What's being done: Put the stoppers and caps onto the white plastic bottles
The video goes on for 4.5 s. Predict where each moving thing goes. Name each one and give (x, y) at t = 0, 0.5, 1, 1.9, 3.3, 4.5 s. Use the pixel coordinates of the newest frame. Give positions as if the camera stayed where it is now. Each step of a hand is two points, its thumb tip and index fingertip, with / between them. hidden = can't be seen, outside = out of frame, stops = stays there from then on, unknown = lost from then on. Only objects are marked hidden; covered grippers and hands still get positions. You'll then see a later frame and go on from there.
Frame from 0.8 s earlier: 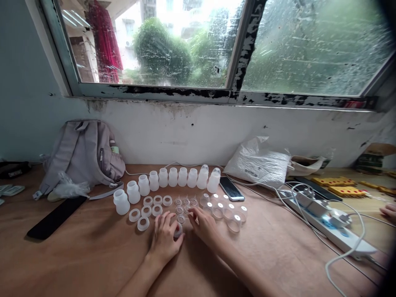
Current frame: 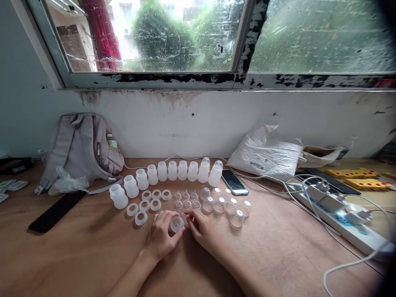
white plastic bottle: (193, 172) (193, 172) (193, 172) (193, 172) (193, 172) (189, 220)
white screw ring: (176, 224) (179, 228) (182, 223) (185, 223) (173, 212) (171, 212)
clear silicone nipple stopper: (177, 223) (179, 224) (182, 221) (184, 223) (172, 210) (171, 212)
left hand: (181, 228)/(180, 217) (175, 218)/(176, 223) (180, 223)/(182, 219) (181, 226)/(186, 221) (169, 209)/(168, 204) (168, 210)/(170, 205)
right hand: (190, 219)/(184, 217) (191, 225)/(182, 220) (184, 221)/(187, 223) (186, 224)/(186, 221) (192, 192)/(190, 183) (189, 230)/(188, 208)

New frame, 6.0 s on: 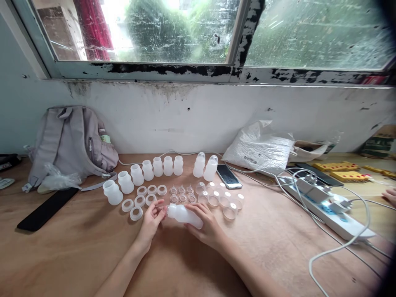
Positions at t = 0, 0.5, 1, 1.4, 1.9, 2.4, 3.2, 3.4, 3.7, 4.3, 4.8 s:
white plastic bottle: (187, 217) (188, 226) (184, 228) (182, 224) (164, 217) (173, 225) (174, 226) (174, 226) (174, 225) (181, 201) (188, 168)
white screw ring: (171, 211) (171, 215) (169, 216) (167, 210) (162, 200) (183, 210) (187, 218) (187, 217) (185, 216) (190, 192) hidden
clear silicone nipple stopper: (165, 209) (164, 211) (162, 212) (162, 205) (162, 192) (186, 204) (193, 214) (192, 213) (191, 213) hidden hidden
clear plastic cap: (230, 212) (230, 212) (230, 212) (230, 212) (230, 212) (207, 195) (193, 214) (193, 213) (191, 213) (196, 188) (190, 156)
left hand: (167, 210)/(165, 200) (170, 216)/(169, 203) (168, 212)/(175, 212) (171, 214)/(174, 203) (171, 211)/(165, 202) (179, 219)/(176, 211) (181, 225)/(180, 216) (181, 225)/(181, 217) (180, 224)/(179, 215) (172, 218)/(172, 199) (156, 207)/(152, 195)
right hand: (190, 223)/(184, 207) (186, 221)/(180, 219) (181, 226)/(179, 218) (183, 223)/(182, 213) (228, 197)/(235, 201) (215, 193)/(212, 190) (197, 208)/(198, 213) (196, 208)/(198, 215) (194, 209)/(195, 215) (192, 189)/(196, 186) (188, 158)/(189, 153)

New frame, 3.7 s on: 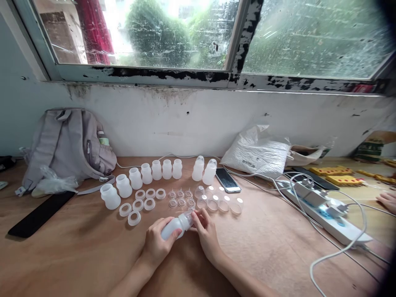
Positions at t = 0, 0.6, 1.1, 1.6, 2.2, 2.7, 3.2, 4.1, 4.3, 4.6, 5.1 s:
white plastic bottle: (173, 230) (179, 206) (186, 172) stops
white screw ring: (184, 221) (190, 196) hidden hidden (188, 162) stops
white screw ring: (134, 218) (134, 218) hidden hidden (173, 227) (185, 221) (182, 222) (189, 218) (190, 219) (191, 220) (178, 214)
clear silicone nipple stopper: (192, 212) (192, 212) (192, 212) (192, 212) (187, 215) (186, 220) (181, 221) (188, 217) (189, 219) (190, 219) (178, 214)
clear plastic cap: (191, 218) (196, 192) (189, 160) stops
left hand: (179, 230)/(178, 220) (170, 223)/(170, 203) (154, 211)/(151, 199) (143, 208)/(140, 203) (178, 231)/(177, 218) (188, 227)/(190, 217) (186, 230)/(187, 220) (186, 219)/(188, 214) (187, 225)/(189, 217) (189, 228)/(191, 219) (178, 211)/(180, 208)
right hand: (193, 213)/(195, 219) (192, 193)/(195, 190) (187, 161)/(187, 157) (188, 162)/(188, 156) (190, 214)/(190, 216) (194, 216)/(189, 213) (192, 217)/(187, 215) (190, 218)/(194, 221) (191, 220)/(195, 222) (192, 220)/(196, 221) (186, 217)/(184, 215)

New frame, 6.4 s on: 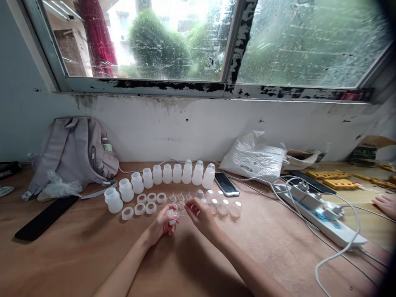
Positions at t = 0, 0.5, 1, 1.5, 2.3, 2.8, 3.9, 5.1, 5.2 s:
white plastic bottle: (177, 173) (175, 175) (196, 232) (182, 218) (190, 216) (190, 216) (180, 231) (179, 218) (178, 218)
white screw ring: (173, 217) (161, 210) (164, 206) (167, 207) (175, 210) (175, 210) (166, 223) (187, 208) (188, 210)
clear silicone nipple stopper: (174, 214) (161, 207) (164, 203) (166, 204) (169, 207) (170, 206) (160, 217) (190, 203) (192, 206)
left hand: (176, 215)/(177, 210) (161, 203)/(165, 202) (161, 200)/(164, 199) (164, 201)/(168, 201) (170, 207)/(172, 201) (171, 209)/(170, 199) (172, 214)/(175, 214) (186, 223)/(180, 208) (186, 224)/(181, 209)
right hand: (187, 206)/(185, 208) (177, 175)/(176, 173) (193, 213)/(194, 208) (183, 228)/(183, 208) (190, 220)/(190, 211) (190, 220)/(191, 212) (177, 237)/(179, 226) (200, 210)/(200, 203) (199, 210)/(200, 204)

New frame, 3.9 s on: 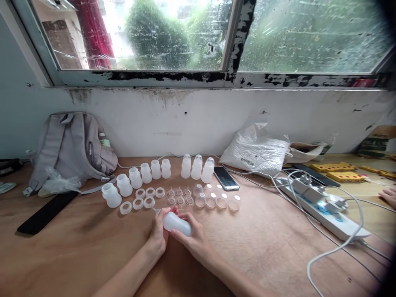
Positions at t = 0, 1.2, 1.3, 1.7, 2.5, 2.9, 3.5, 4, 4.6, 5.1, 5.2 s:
white plastic bottle: (178, 224) (177, 212) (176, 212) (174, 214) (176, 221) (176, 229) (176, 212) (175, 168) stops
white screw ring: (163, 217) (184, 202) (185, 204) (184, 208) (189, 218) (192, 226) (188, 207) (180, 159) (178, 160) stops
clear silicone nipple stopper: (157, 211) (188, 197) (189, 200) (190, 204) (195, 217) (197, 225) hidden hidden hidden hidden hidden
clear plastic cap: hidden (199, 205) (198, 206) (201, 202) (196, 216) (198, 225) (194, 206) (182, 156) (177, 156) stops
left hand: (169, 208)/(172, 208) (183, 217)/(178, 203) (182, 218)/(178, 203) (180, 218)/(178, 205) (182, 227)/(183, 211) (184, 230)/(185, 218) (179, 219)/(177, 201) (154, 199)/(154, 197) (156, 202)/(154, 204) (159, 201)/(159, 202) (159, 200)/(159, 202)
right hand: (174, 230)/(176, 220) (197, 204)/(198, 197) (197, 204)/(198, 198) (206, 195)/(209, 200) (196, 204)/(203, 218) (201, 212)/(203, 225) (195, 205)/(194, 202) (177, 160)/(177, 154) (177, 157)/(176, 154) (176, 156)/(176, 150) (179, 160)/(178, 157)

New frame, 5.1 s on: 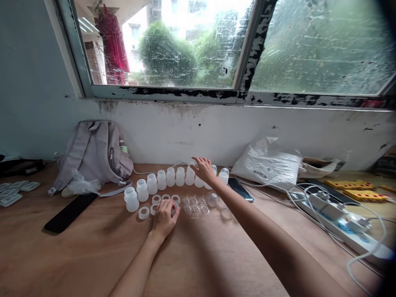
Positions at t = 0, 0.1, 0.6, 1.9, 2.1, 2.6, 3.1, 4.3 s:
white screw ring: hidden hidden (182, 209) (197, 228) (196, 227) (198, 224) (200, 222) (203, 225)
clear silicone nipple stopper: (205, 210) (205, 210) (206, 210) (196, 227) (195, 226) (196, 224) (198, 223) (202, 225)
left hand: (178, 208)/(177, 209) (177, 207)/(177, 209) (186, 215)/(187, 210) (201, 235)/(201, 220) (199, 229)/(198, 224) (193, 214)/(193, 218) (200, 222)/(201, 222) (203, 231)/(203, 218)
right hand: (193, 165)/(192, 160) (196, 169)/(195, 166) (209, 211)/(208, 208) (206, 221)/(202, 220) (208, 223)/(202, 220) (202, 224)/(199, 222) (201, 220)/(203, 225) (201, 220)/(204, 223)

